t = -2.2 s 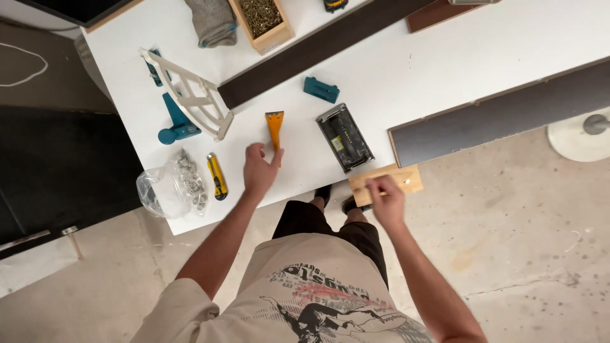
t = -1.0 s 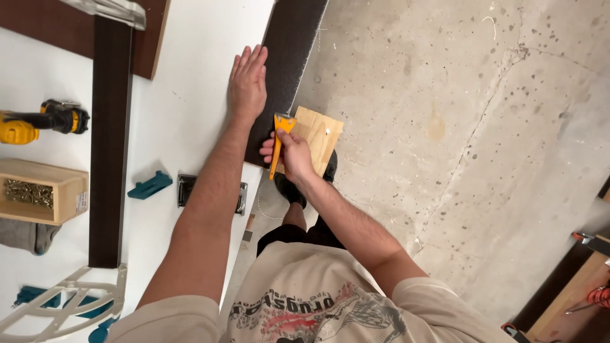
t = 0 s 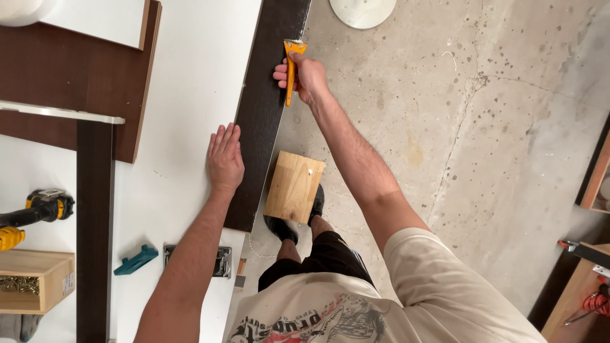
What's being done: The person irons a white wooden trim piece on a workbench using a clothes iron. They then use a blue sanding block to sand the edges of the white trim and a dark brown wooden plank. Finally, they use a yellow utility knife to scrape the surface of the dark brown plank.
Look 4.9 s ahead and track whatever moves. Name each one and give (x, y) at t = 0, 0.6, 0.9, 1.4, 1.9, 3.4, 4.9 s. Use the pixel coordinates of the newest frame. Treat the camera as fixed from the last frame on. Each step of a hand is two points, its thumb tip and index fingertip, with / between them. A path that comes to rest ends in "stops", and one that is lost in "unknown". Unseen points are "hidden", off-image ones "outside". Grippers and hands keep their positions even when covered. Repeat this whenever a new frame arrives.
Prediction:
yellow-orange scraper: (292, 69) (305, 27) (336, 29) (302, 62) (279, 139) (260, 223) (205, 303)
black hand sanding block: (197, 260) (197, 260) (197, 260) (197, 260) (197, 260) (197, 260) (259, 211)
left hand: (236, 143)/(237, 127) (236, 142)/(237, 126) (236, 142)/(237, 126) (238, 141)/(239, 125) (238, 139)/(240, 124) (238, 140)/(240, 124) (243, 131)/(228, 110)
right hand: (291, 53)/(282, 61) (307, 6)/(298, 15) (334, 11)/(327, 18) (299, 64)/(293, 60) (273, 145)/(266, 143) (251, 234)/(243, 231) (260, 219)/(276, 201)

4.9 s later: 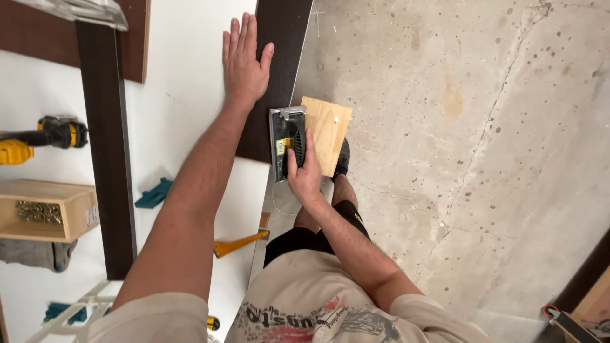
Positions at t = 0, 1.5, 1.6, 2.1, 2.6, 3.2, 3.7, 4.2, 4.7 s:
black hand sanding block: (289, 143) (289, 124) (303, 65) (299, 19) outside outside outside outside (302, 78)
right hand: (291, 150)/(309, 129) (292, 132)/(304, 107) (307, 79)/(320, 52) (308, 27)/(315, 2) outside outside outside outside (309, 72)/(316, 56)

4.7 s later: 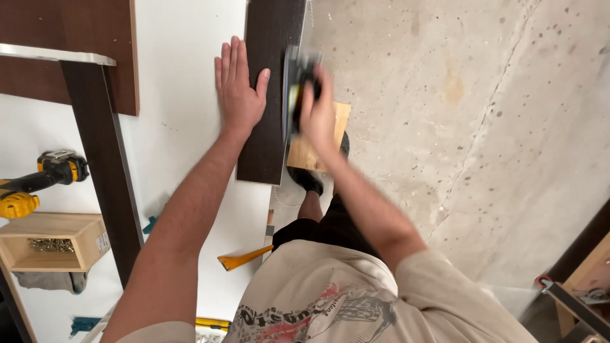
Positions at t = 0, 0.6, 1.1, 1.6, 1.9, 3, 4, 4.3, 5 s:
black hand sanding block: (300, 93) (291, 135) (300, 105) outside outside outside (290, 165) stops
right hand: (308, 90)/(314, 72) (301, 134)/(305, 117) (307, 106)/(312, 87) outside outside outside (295, 154)/(296, 136) (294, 159)/(295, 141) (292, 164)/(291, 145)

